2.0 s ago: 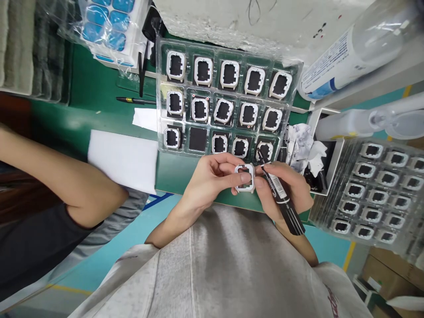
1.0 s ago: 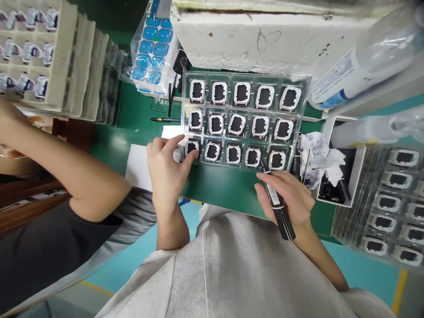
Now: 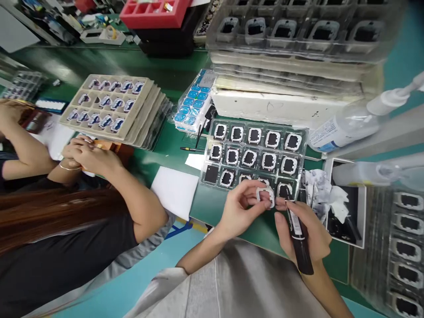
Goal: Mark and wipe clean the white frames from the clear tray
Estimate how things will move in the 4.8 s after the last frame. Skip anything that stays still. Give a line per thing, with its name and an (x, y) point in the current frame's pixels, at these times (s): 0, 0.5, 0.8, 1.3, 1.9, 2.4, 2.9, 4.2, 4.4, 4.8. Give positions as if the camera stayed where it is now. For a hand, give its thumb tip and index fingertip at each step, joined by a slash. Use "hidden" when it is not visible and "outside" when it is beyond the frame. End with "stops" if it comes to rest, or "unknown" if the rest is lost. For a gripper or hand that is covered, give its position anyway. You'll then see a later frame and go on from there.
white plastic frame: (266, 197) (275, 203) (275, 205) (275, 206) (274, 206) (267, 200) (271, 205) (289, 208) (301, 209) (307, 210)
black marker pen: (298, 237) (306, 230) (307, 232) (308, 234) (306, 234) (348, 234) (357, 209) outside (417, 253) (394, 249)
small white wiping cloth: (339, 203) (339, 203) (339, 203) (339, 203) (339, 203) (339, 203) hidden (389, 236) (374, 232) (353, 230)
left hand: (277, 206)/(265, 188) (281, 219)/(272, 190) (281, 224)/(273, 192) (281, 225)/(275, 194) (277, 223)/(274, 193) (268, 214)/(263, 192) (271, 218)/(267, 197) (289, 219)/(282, 196) (297, 221)/(294, 197) (303, 223)/(301, 198)
right hand: (274, 212)/(287, 202) (278, 210)/(294, 198) (278, 212)/(295, 200) (278, 213)/(294, 200) (278, 215)/(296, 202) (323, 215)/(330, 205) (343, 204)/(335, 191) (400, 229)/(423, 241) (378, 231)/(406, 244) (356, 228)/(383, 239)

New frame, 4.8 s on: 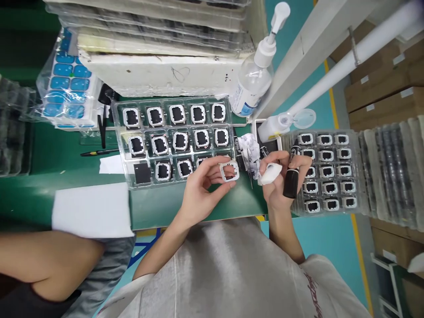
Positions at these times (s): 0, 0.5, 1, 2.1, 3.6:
white plastic frame: (229, 171) (231, 171) (232, 172) (252, 180) (258, 186)
black marker pen: (292, 175) (295, 177) (300, 173) (284, 177) (297, 183)
small white wiping cloth: (270, 173) (271, 176) (282, 174) (267, 170) (275, 179)
left hand: (237, 183)/(231, 162) (238, 184)/(231, 163) (238, 183)/(232, 163) (260, 194)/(250, 170) (264, 201)/(259, 179)
right hand: (270, 170)/(288, 171) (275, 168)/(290, 172) (286, 167)/(297, 171) (265, 172)/(278, 175) (274, 174)/(291, 184)

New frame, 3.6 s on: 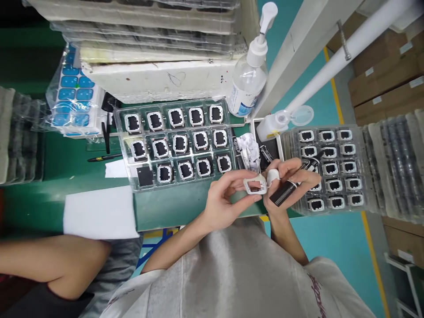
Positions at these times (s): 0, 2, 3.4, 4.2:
white plastic frame: (255, 185) (252, 179) (245, 171) (242, 172)
black marker pen: (295, 181) hidden (278, 178) (300, 178)
small white wiping cloth: (272, 178) hidden (254, 179) (292, 193)
left hand: (262, 200)/(256, 178) (260, 194)/(252, 170) (241, 177)/(251, 166) (250, 187)/(243, 160)

